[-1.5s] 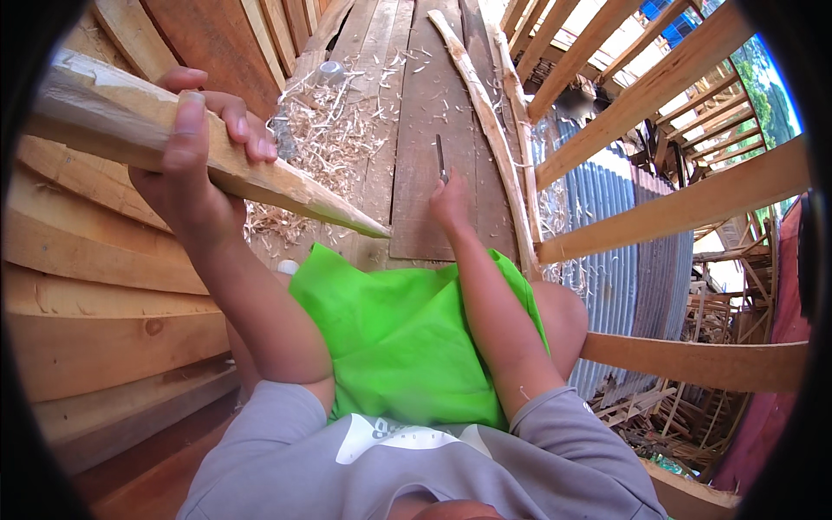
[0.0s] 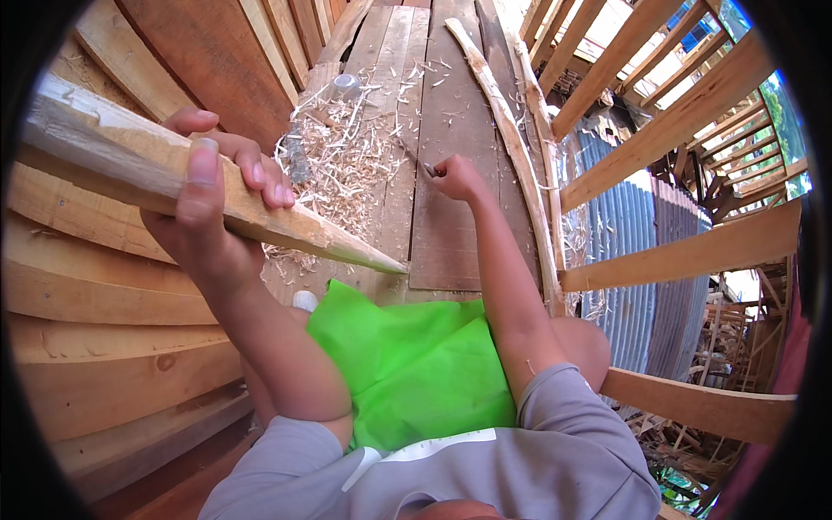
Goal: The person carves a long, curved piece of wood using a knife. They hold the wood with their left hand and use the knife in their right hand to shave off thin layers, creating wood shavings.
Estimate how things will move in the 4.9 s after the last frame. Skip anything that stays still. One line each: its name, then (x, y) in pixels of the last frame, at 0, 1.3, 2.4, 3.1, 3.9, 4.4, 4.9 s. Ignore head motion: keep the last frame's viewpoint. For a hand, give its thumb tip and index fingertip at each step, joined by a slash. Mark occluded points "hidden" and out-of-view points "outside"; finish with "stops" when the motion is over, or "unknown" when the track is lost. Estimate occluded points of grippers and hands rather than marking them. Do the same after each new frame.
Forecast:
long curved piece of wood: (241, 201) (253, 196) (259, 189) stops
knife with dark handle: (422, 164) (485, 136) (448, 156) (427, 154) (429, 150) (401, 181) (409, 188)
left hand: (198, 152)/(209, 109) (214, 147)/(222, 108) (230, 134)/(237, 107) (235, 133)/(239, 107) (237, 131)/(240, 101) (246, 127)/(247, 104) (246, 124)/(249, 104)
right hand: (438, 180)/(440, 179) (479, 147)/(481, 150) (435, 180)/(436, 177) (421, 166)/(422, 163) (423, 168)/(422, 154) (413, 193)/(408, 188) (409, 203)/(417, 206)

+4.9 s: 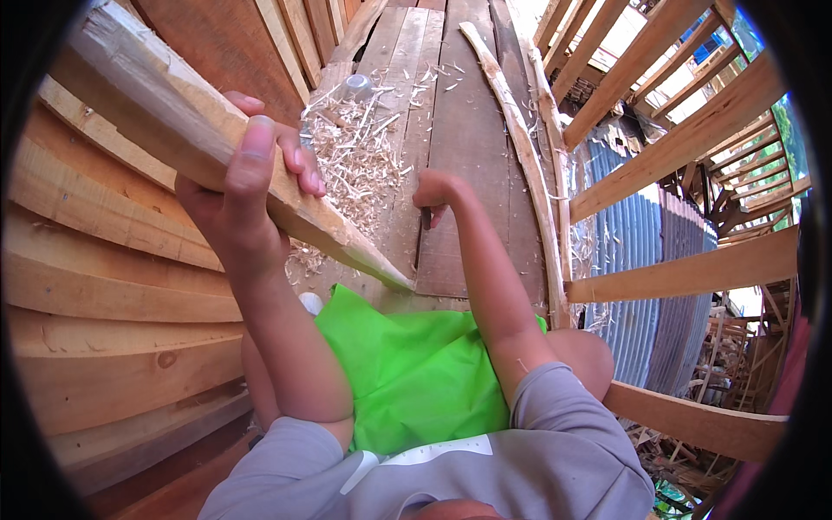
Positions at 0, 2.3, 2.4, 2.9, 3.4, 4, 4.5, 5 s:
knife with dark handle: (421, 192) (411, 191) (412, 183) (423, 169) (419, 189) (408, 204) (404, 211) (535, 202)
right hand: (421, 208)/(428, 211) (418, 202)/(419, 201) (419, 201)/(416, 196) (440, 185)/(427, 170) (437, 210)/(428, 197) (421, 223)/(413, 211) (421, 232)/(409, 202) (532, 221)/(536, 197)

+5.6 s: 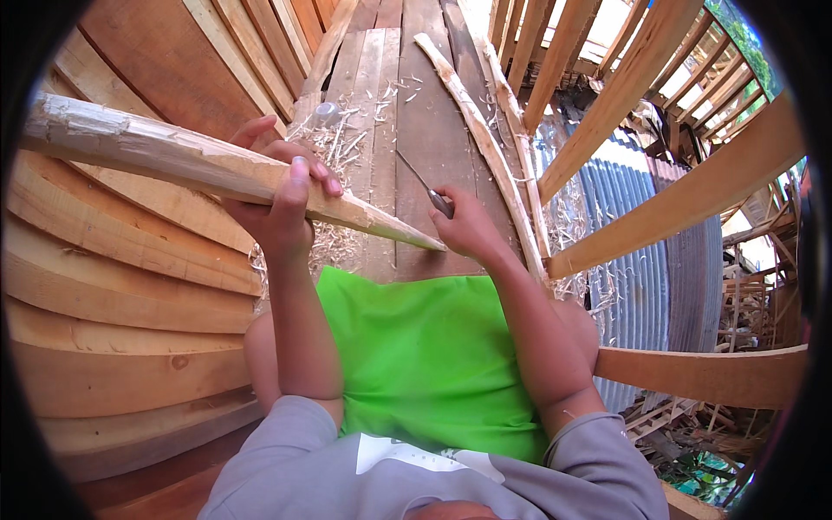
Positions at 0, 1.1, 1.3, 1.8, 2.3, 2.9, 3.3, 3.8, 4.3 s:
long curved piece of wood: (266, 182) (237, 181) (246, 187) (257, 179) (258, 184) (259, 195) (266, 191) (252, 194) (254, 203)
knife with dark handle: (428, 188) (385, 214) (390, 218) (414, 213) (418, 212) (366, 198) (393, 208) (362, 197) (418, 213)
left hand: (296, 161)/(269, 112) (268, 161)/(254, 144) (261, 182)/(252, 163) (271, 171)/(261, 154) (277, 182)/(267, 161) (270, 205)/(265, 182) (277, 203)/(270, 179) (273, 197)/(262, 171) (274, 204)/(261, 179)
right hand: (435, 211)/(439, 195) (392, 218)/(394, 241) (398, 210)/(397, 242) (421, 200)/(414, 232) (423, 206)/(423, 232) (404, 205)/(404, 232) (412, 204)/(416, 235) (392, 198)/(397, 229) (418, 206)/(420, 224)

